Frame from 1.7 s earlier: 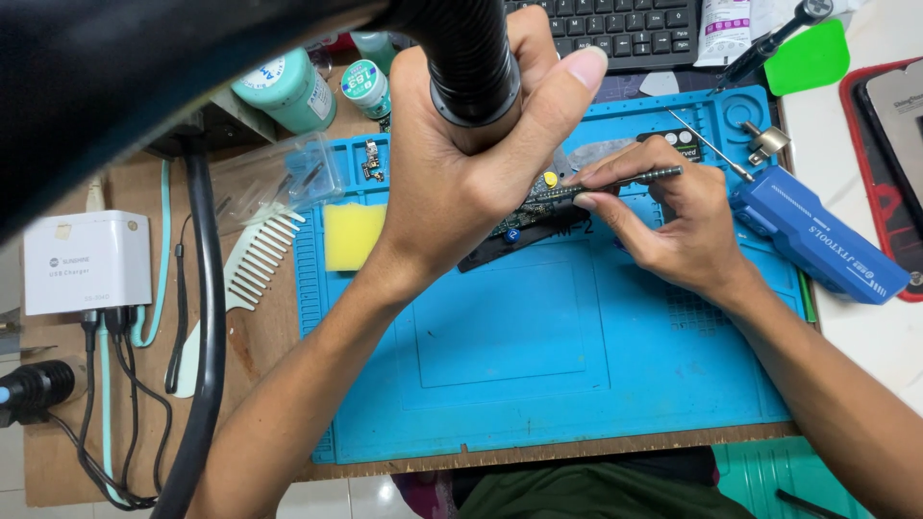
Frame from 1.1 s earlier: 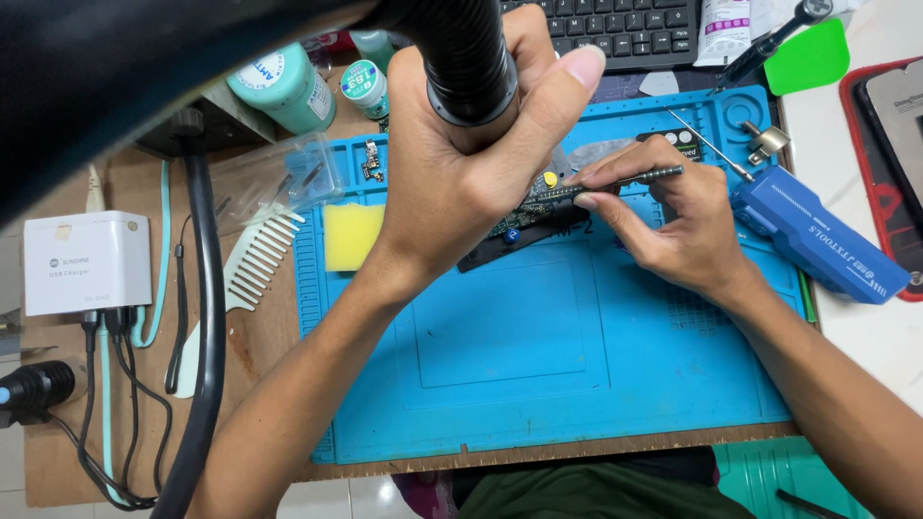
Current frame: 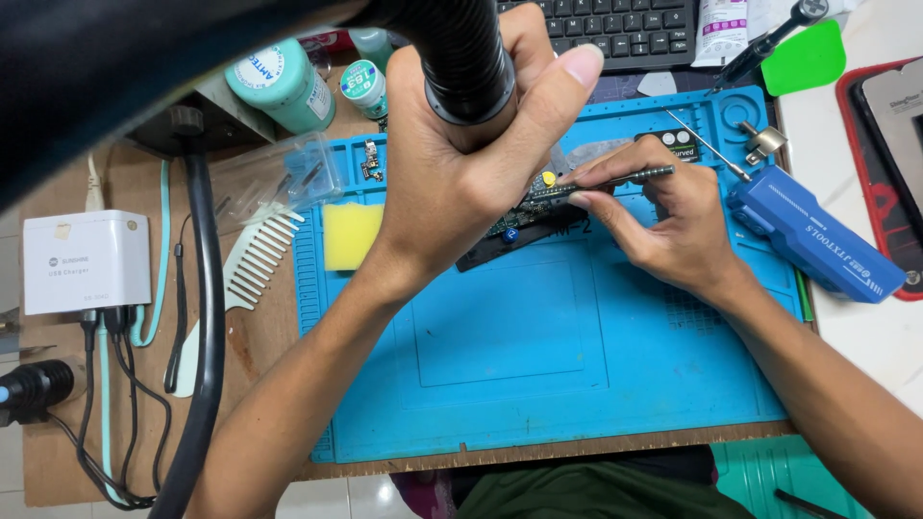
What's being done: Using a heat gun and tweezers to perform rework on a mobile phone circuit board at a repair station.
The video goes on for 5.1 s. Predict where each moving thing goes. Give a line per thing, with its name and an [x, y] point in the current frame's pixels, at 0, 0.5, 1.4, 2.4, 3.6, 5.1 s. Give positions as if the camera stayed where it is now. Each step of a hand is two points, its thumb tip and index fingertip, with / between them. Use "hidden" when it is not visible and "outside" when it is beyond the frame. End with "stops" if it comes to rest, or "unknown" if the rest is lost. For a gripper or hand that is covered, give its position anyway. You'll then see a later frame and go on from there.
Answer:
black hot air gun with hose: [472, 115] [473, 117] [472, 118] [471, 116] [471, 116] [488, 131]
dark metal tweezers: [596, 186] [600, 184] [598, 184] [596, 184] [597, 185] [641, 174]
left hand: [589, 53]/[507, 134] [592, 55]/[510, 136] [595, 57]/[501, 134] [590, 51]/[507, 133] [592, 55]/[505, 133] [607, 73]/[520, 154]
right hand: [576, 196]/[586, 181] [580, 195]/[594, 180] [577, 195]/[587, 179] [578, 194]/[589, 178] [579, 194]/[586, 178] [613, 182]/[632, 168]

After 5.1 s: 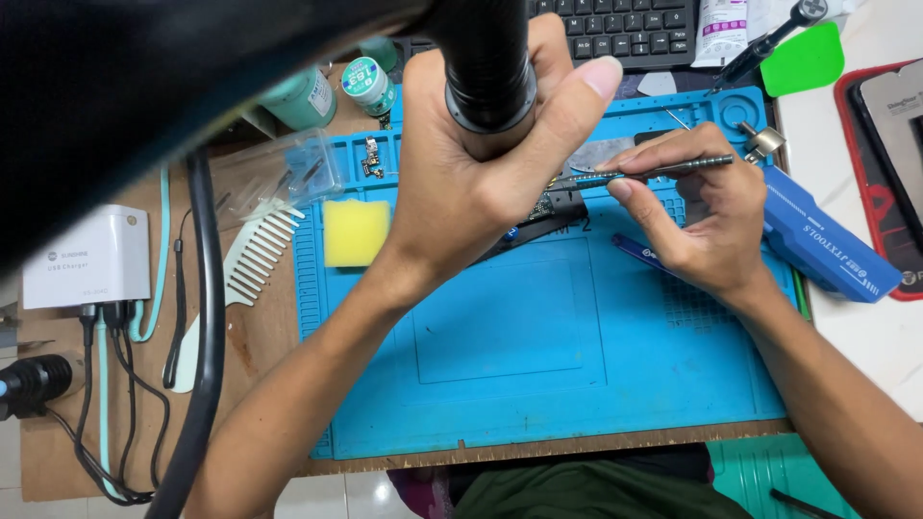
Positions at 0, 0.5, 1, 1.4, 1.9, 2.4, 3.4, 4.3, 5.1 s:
black hot air gun with hose: [492, 125] [465, 108] [269, 128] [228, 147] [188, 164] [190, 175] [366, 136] [458, 123] [461, 125]
dark metal tweezers: [642, 173] [650, 166] [622, 166] [551, 127] [476, 132] [470, 131] [622, 178] [605, 191] [603, 193]
left hand: [611, 69]/[523, 149] [593, 47]/[516, 138] [353, 45]/[333, 125] [293, 60]/[286, 140] [254, 81]/[261, 154] [253, 88]/[261, 166] [470, 80]/[426, 152] [579, 59]/[505, 137] [582, 62]/[505, 143]
right hand: [614, 180]/[633, 166] [624, 173]/[645, 156] [603, 173]/[618, 158] [532, 136]/[544, 122] [458, 146]/[469, 135] [454, 141]/[462, 132] [604, 186]/[615, 172] [588, 202]/[595, 187] [586, 202]/[592, 188]

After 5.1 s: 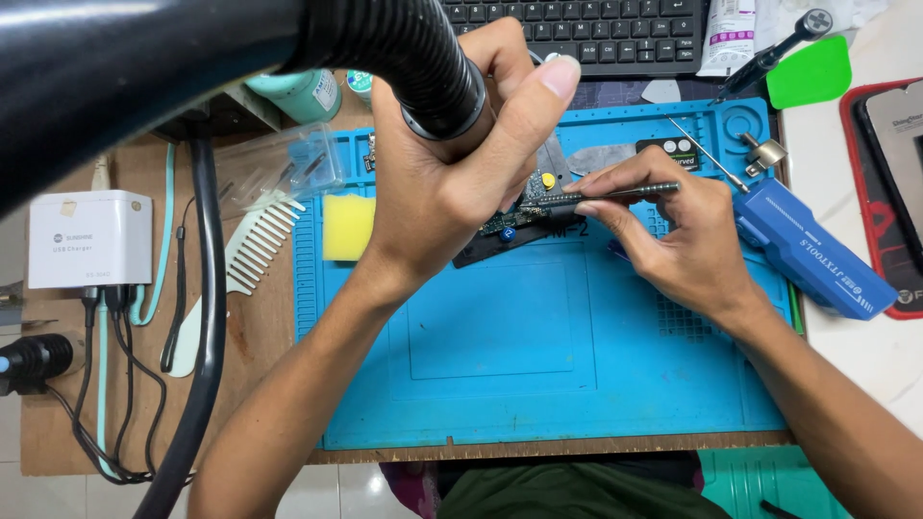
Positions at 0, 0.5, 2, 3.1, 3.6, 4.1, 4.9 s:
black hot air gun with hose: [451, 127] [455, 128] [249, 133] [245, 146] [360, 128] [422, 141] [430, 143]
dark metal tweezers: [600, 198] [600, 197] [491, 127] [489, 136] [610, 192] [596, 212] [592, 211]
left hand: [571, 69]/[495, 145] [577, 70]/[505, 150] [325, 58]/[309, 130] [322, 72]/[307, 143] [457, 67]/[410, 139] [531, 88]/[469, 159] [538, 90]/[477, 160]
right hand: [583, 206]/[589, 192] [583, 206]/[589, 192] [473, 138]/[486, 131] [468, 147]/[477, 138] [589, 200]/[599, 186] [582, 221]/[591, 206] [578, 219]/[589, 206]

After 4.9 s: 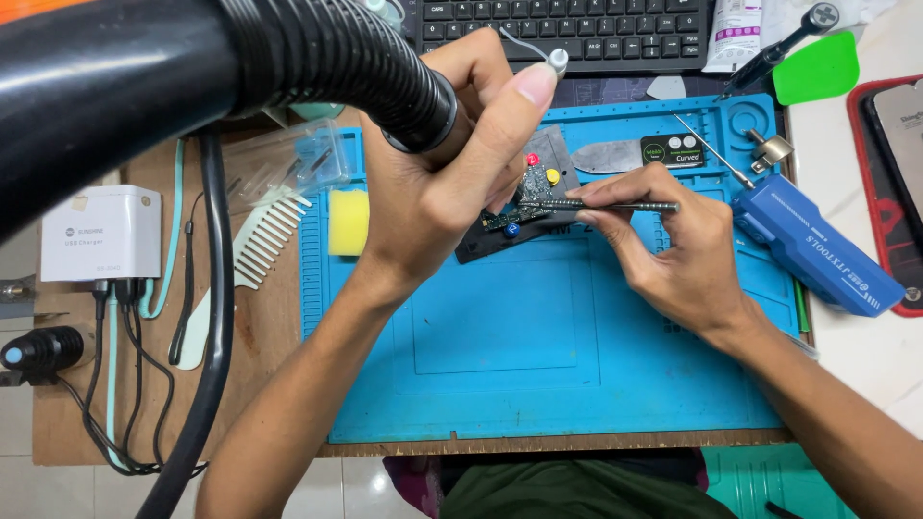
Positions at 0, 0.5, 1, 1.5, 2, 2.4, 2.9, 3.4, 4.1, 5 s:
black hot air gun with hose: [437, 133] [428, 132] [397, 133] [292, 120] [274, 120] [278, 122] [300, 126] [442, 133] [463, 138] [464, 136]
dark metal tweezers: [597, 206] [598, 205] [604, 200] [503, 131] [472, 127] [469, 128] [562, 151] [621, 203] [606, 212] [604, 211]
left hand: [544, 80]/[483, 150] [532, 81]/[475, 149] [497, 75]/[440, 144] [371, 44]/[334, 114] [347, 44]/[317, 119] [348, 45]/[320, 118] [378, 52]/[341, 125] [562, 78]/[490, 161] [582, 83]/[505, 157] [584, 80]/[511, 158]
right hand: [583, 214]/[594, 201] [585, 213]/[594, 198] [587, 209]/[599, 195] [485, 142]/[497, 133] [457, 140]/[469, 132] [452, 139]/[466, 130] [544, 160]/[555, 149] [604, 209]/[616, 199] [589, 222]/[598, 211] [587, 222]/[600, 211]

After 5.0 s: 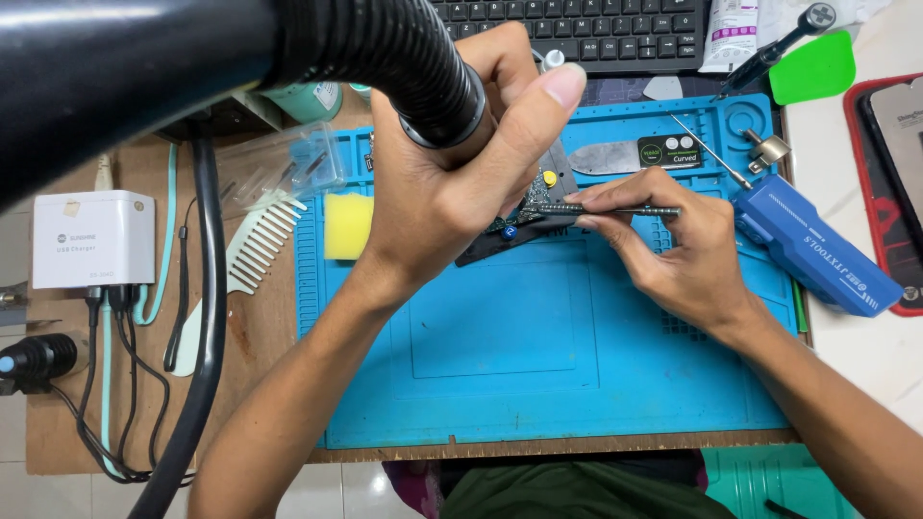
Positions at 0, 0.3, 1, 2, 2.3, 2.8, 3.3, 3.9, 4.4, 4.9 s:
dark metal tweezers: [600, 211] [599, 210] [600, 210] [600, 210] [615, 199] [607, 179] [603, 198] stops
right hand: [583, 221]/[595, 210] [583, 221]/[595, 210] [582, 222]/[595, 211] [580, 223]/[595, 209] [595, 209]/[605, 194] [592, 184]/[599, 169] [585, 204]/[594, 192] [581, 206]/[590, 195] stops

